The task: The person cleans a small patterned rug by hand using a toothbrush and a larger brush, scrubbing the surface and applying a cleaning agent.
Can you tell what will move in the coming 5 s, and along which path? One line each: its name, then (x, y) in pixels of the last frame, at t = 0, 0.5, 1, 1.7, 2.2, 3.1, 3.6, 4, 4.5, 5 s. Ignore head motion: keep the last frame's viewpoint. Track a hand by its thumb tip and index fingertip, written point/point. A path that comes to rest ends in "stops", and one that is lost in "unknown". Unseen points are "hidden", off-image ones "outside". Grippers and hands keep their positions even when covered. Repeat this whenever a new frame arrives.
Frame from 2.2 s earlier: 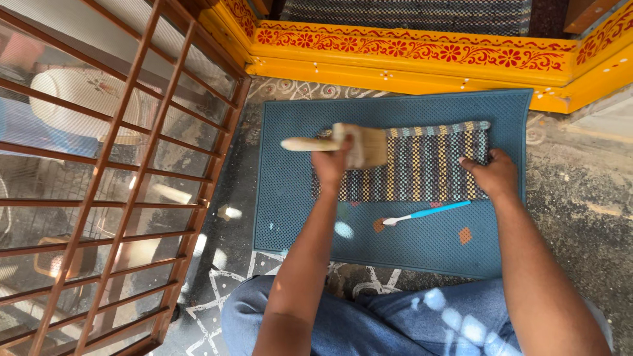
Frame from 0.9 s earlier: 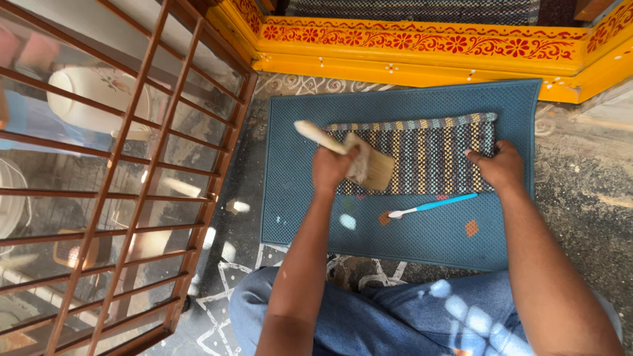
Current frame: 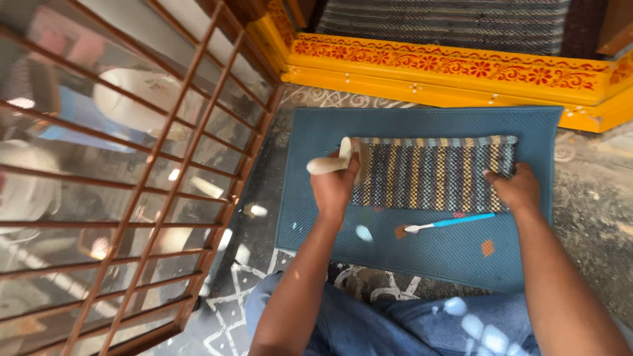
wide paintbrush with cream handle: (342, 158) (346, 162) (355, 176) (363, 172) (440, 195) (330, 158) (523, 150) (367, 138) (479, 138) (380, 165)
left hand: (358, 158)/(352, 157) (350, 166)/(341, 166) (359, 172)/(346, 176) (371, 170)/(361, 173) (444, 203)/(438, 190) (335, 169)/(328, 171) (534, 169)/(510, 171) (373, 139)/(361, 143) (485, 144)/(469, 141) (383, 149)/(376, 155)
right hand: (487, 173)/(511, 168) (491, 171)/(512, 168) (486, 170)/(509, 165) (490, 175)/(515, 168) (498, 166)/(514, 170) (513, 165)/(512, 170) (513, 171)/(509, 166) (502, 170)/(503, 170) (499, 173)/(508, 170) (505, 174)/(509, 169)

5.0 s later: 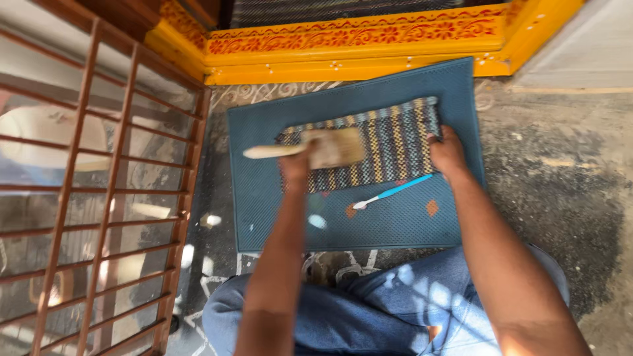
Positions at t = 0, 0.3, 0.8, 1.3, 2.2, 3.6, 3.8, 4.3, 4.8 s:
wide paintbrush with cream handle: (313, 149) (233, 144) (459, 96) (242, 163) (286, 162) (282, 121) (373, 121) (283, 141) (380, 150)
left hand: (312, 133)/(307, 140) (244, 148)/(237, 157) (451, 113)/(437, 113) (252, 152)/(247, 163) (291, 163)/(285, 174) (296, 127)/(279, 135) (379, 127)/(368, 113) (291, 139)/(285, 145) (378, 159)/(372, 141)

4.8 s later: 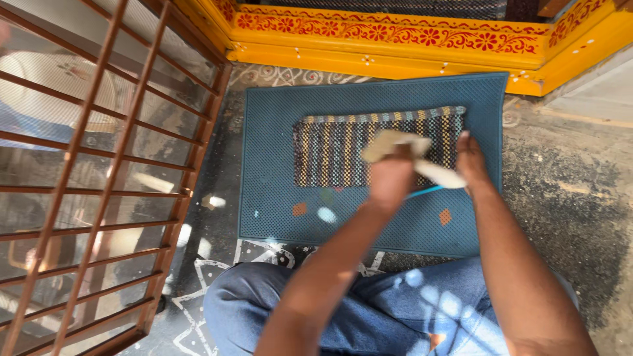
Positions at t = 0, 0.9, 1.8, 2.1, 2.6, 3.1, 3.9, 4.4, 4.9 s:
wide paintbrush with cream handle: (410, 155) (374, 171) (276, 130) (431, 117) (307, 121) (467, 105) (368, 132) (344, 150) (383, 166)
left hand: (406, 163)/(403, 145) (374, 175)/(376, 174) (291, 136)/(280, 138) (427, 124)/(425, 117) (316, 121)/(307, 129) (467, 120)/(449, 118) (368, 139)/(358, 127) (348, 149)/(341, 153) (382, 164)/(380, 159)
right hand: (458, 137)/(458, 136) (465, 125)/(462, 130) (453, 141)/(451, 139) (457, 138)/(454, 136) (450, 147)/(453, 139) (446, 147)/(450, 136) (459, 137)/(455, 135) (489, 123)/(464, 133) (480, 123)/(464, 132)

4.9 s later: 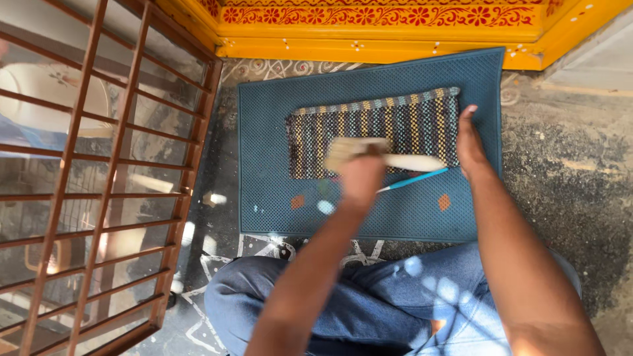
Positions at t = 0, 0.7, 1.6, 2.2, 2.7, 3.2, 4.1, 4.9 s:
wide paintbrush with cream handle: (376, 156) (285, 150) (283, 116) (449, 80) (271, 127) (437, 97) (383, 137) (340, 143)
left hand: (375, 154)/(373, 149) (295, 148)/(281, 155) (290, 113)/(283, 126) (461, 96)/(442, 94) (281, 122)/(267, 117) (446, 112)/(432, 107) (389, 141)/(384, 124) (334, 150)/(331, 151)
right hand: (474, 105)/(461, 115) (472, 103)/(460, 114) (444, 121)/(441, 120) (479, 107)/(463, 114) (470, 108)/(461, 117) (475, 109)/(457, 115) (473, 104)/(454, 112) (467, 107)/(457, 115)

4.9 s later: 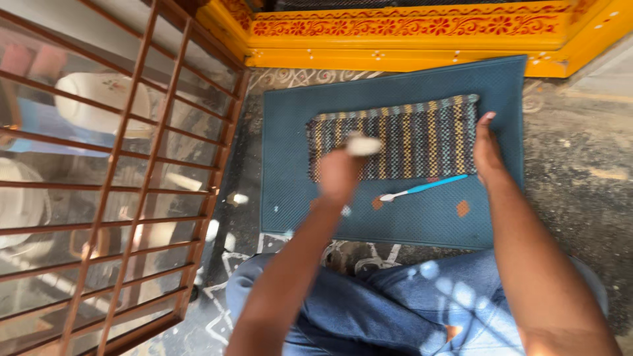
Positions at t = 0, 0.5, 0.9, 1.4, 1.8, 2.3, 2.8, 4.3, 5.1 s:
wide paintbrush with cream handle: (360, 146) (381, 141) (337, 112) (413, 99) (294, 121) (461, 99) (303, 137) (438, 79) (422, 97)
left hand: (354, 153)/(351, 153) (402, 128)/(393, 135) (341, 123)/(332, 123) (420, 103)/(409, 103) (309, 126)/(297, 120) (468, 108)/(454, 104) (314, 134)/(304, 132) (383, 161)/(364, 127) (387, 176)/(355, 135)
right hand: (490, 114)/(480, 122) (501, 113)/(481, 122) (489, 113)/(481, 121) (497, 115)/(486, 122) (492, 117)/(484, 124) (501, 115)/(486, 120) (498, 114)/(489, 120) (425, 111)/(446, 99) (413, 110)/(421, 101)

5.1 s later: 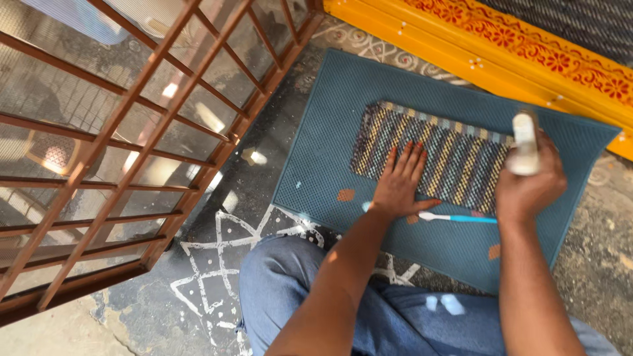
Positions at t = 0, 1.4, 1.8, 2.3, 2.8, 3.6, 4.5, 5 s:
wide paintbrush with cream handle: (524, 143) (402, 126) (419, 124) (391, 128) (428, 149) (471, 176) (538, 165) (460, 165)
left hand: (439, 205)/(421, 149) (434, 203)/(425, 163) (433, 200)/(421, 159) (433, 201)/(422, 161) (440, 200)/(418, 151) (440, 202)/(418, 152) (439, 193)/(421, 154) (436, 195)/(427, 158)
right hand: (507, 152)/(520, 147) (406, 133)/(411, 116) (410, 132)/(421, 121) (382, 139)/(385, 130) (432, 162)/(435, 139) (467, 193)/(461, 173) (527, 175)/(540, 165) (449, 173)/(460, 166)

